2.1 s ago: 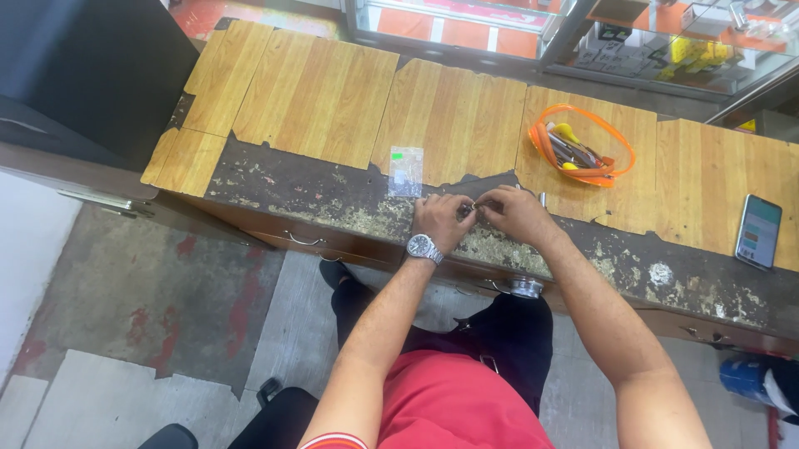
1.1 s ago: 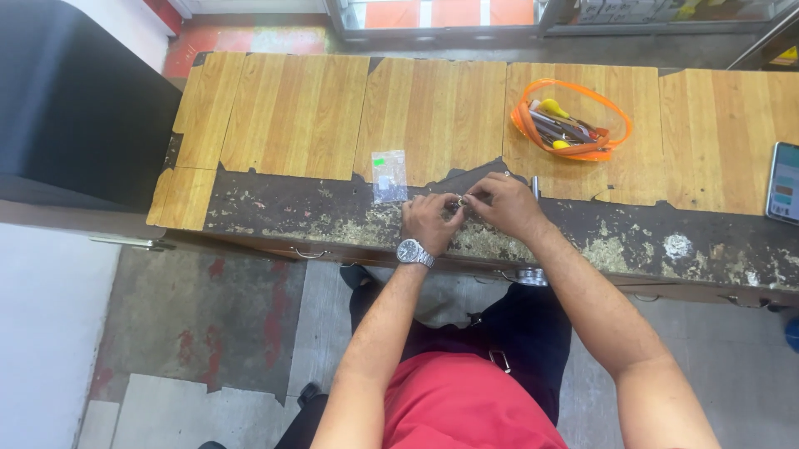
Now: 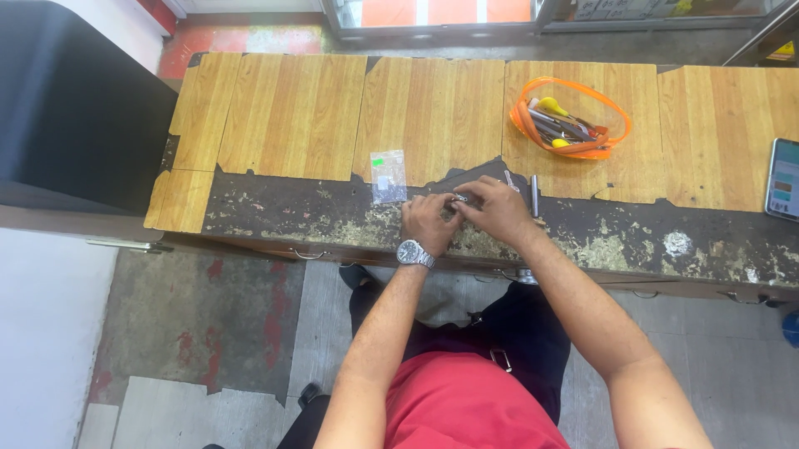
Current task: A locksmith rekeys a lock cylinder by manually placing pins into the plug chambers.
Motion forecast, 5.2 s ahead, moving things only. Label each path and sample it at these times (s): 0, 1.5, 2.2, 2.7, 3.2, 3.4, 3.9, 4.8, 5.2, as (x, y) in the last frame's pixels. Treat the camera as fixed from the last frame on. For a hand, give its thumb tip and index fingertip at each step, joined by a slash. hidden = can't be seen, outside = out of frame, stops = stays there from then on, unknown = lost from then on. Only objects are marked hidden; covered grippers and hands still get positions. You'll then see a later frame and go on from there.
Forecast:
right hand: (458, 206)/(457, 192) (467, 205)/(462, 198) (466, 208)/(458, 201) (468, 205)/(458, 201) (469, 204)/(459, 203) (470, 205)/(459, 203) (470, 204)/(460, 202) (473, 201)/(468, 195) (460, 202)/(460, 196)

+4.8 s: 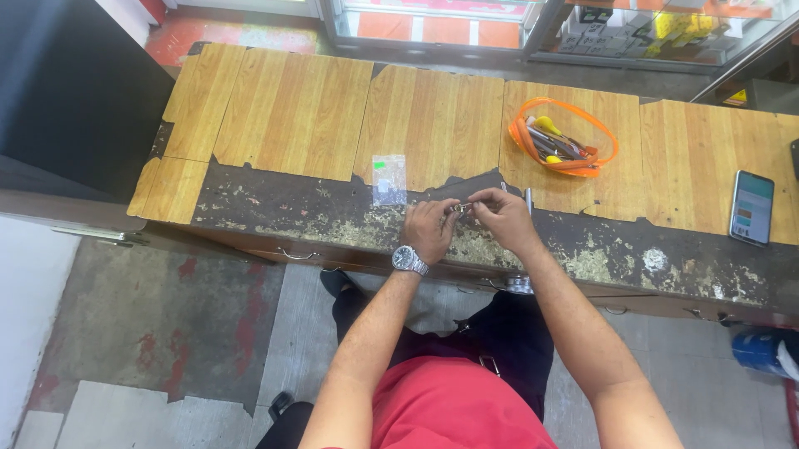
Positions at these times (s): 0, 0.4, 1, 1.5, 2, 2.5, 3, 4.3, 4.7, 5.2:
small brass lock plug: (467, 206) (461, 205) (459, 207) (463, 209) (460, 208) (461, 208) (461, 209) (462, 210) (482, 203) (503, 220)
right hand: (474, 208)/(469, 202) (460, 208)/(460, 203) (462, 209)/(459, 204) (463, 214)/(463, 208) (463, 211)/(463, 206) (463, 211)/(464, 207) (460, 212)/(462, 209) (465, 214)/(469, 211) (485, 204)/(488, 200) (504, 217)/(502, 209)

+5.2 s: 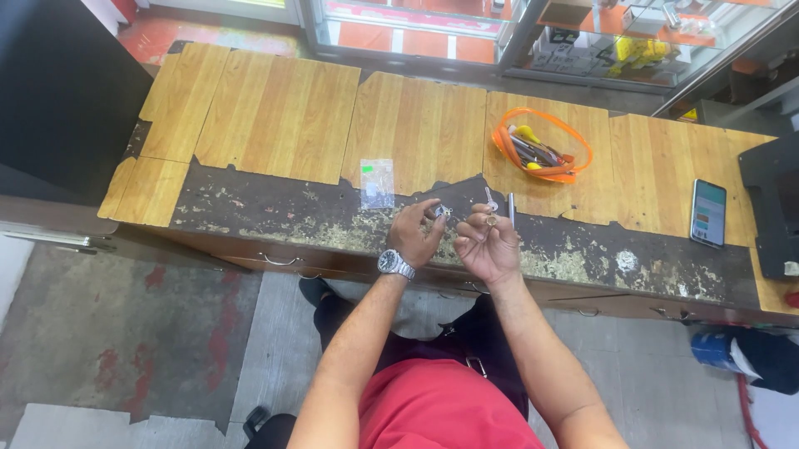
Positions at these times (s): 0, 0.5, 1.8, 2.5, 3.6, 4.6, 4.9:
small brass lock plug: (491, 221) (489, 232) (482, 249) (487, 256) (488, 283) (488, 292) (488, 293)
silver lock cylinder housing: (441, 212) (445, 214) (456, 220) stops
left hand: (444, 216)/(438, 202) (458, 228)/(449, 202) (492, 258)/(487, 237) (495, 257)/(489, 250) (501, 286)/(492, 278) (505, 299)/(488, 291) (501, 308)/(491, 288)
right hand: (492, 217)/(489, 210) (492, 230)/(489, 221) (480, 246)/(478, 240) (487, 250)/(484, 238) (484, 285)/(482, 276) (486, 297)/(486, 289) (482, 292)/(482, 287)

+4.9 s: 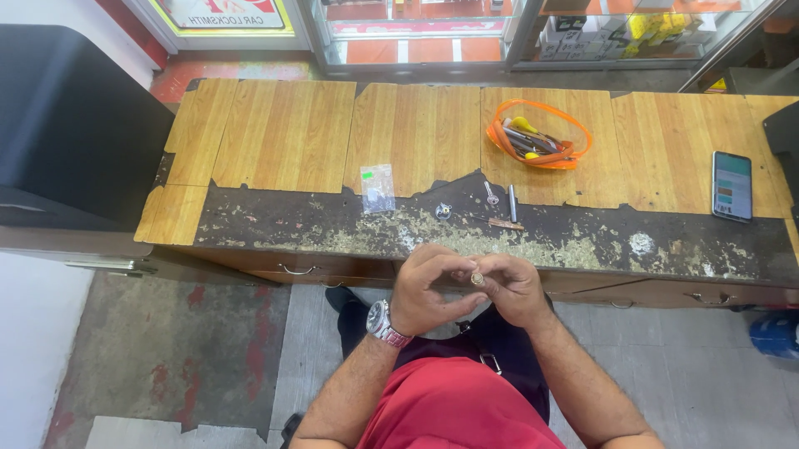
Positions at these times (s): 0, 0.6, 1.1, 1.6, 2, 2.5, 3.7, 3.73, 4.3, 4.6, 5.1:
small brass lock plug: (477, 278) (479, 279) (481, 280) (483, 283) (480, 283) (478, 284) (475, 275) (477, 274) (473, 231) (457, 212) (453, 209)
left hand: (486, 291)/(474, 271) (480, 283)/(477, 272) (482, 283)/(479, 271) (485, 285)/(481, 277) (484, 286)/(477, 278) (483, 285)/(473, 279) (473, 282)/(456, 272) (470, 280)/(453, 270) (440, 231)/(429, 204) (454, 229)/(442, 201) (453, 221)/(442, 201)
right hand: (475, 279)/(475, 274) (479, 273)/(474, 269) (483, 275)/(478, 276) (483, 277)/(482, 277) (479, 277)/(477, 276) (476, 278)/(475, 275) (480, 273)/(477, 274) (480, 270)/(477, 273) (476, 236)/(476, 232) (461, 216)/(465, 211) (456, 212)/(463, 205)

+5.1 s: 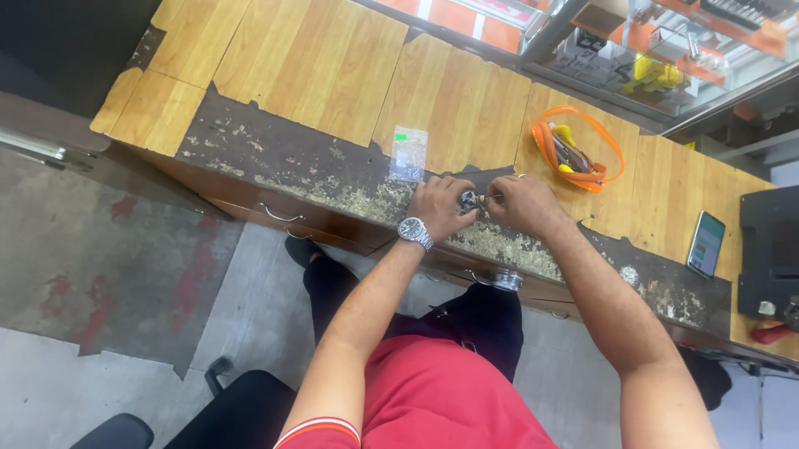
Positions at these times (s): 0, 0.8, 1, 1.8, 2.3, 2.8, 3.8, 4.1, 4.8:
small brass lock plug: (483, 198) (508, 225) (513, 233) (525, 245) (525, 250) (520, 245) (517, 245) (519, 245) (524, 251)
left hand: (477, 210)/(473, 187) (506, 232)/(509, 224) (509, 236)/(514, 230) (529, 250)/(528, 239) (529, 253)/(528, 241) (522, 249)/(521, 236) (514, 251)/(516, 235) (518, 252)/(518, 235) (524, 252)/(517, 241)
right hand: (487, 203)/(494, 197) (510, 232)/(515, 229) (516, 238)/(517, 231) (529, 251)/(535, 247) (534, 254)/(540, 251) (534, 249)/(539, 249) (534, 245)/(534, 243) (534, 246)/(540, 248) (540, 252)/(541, 254)

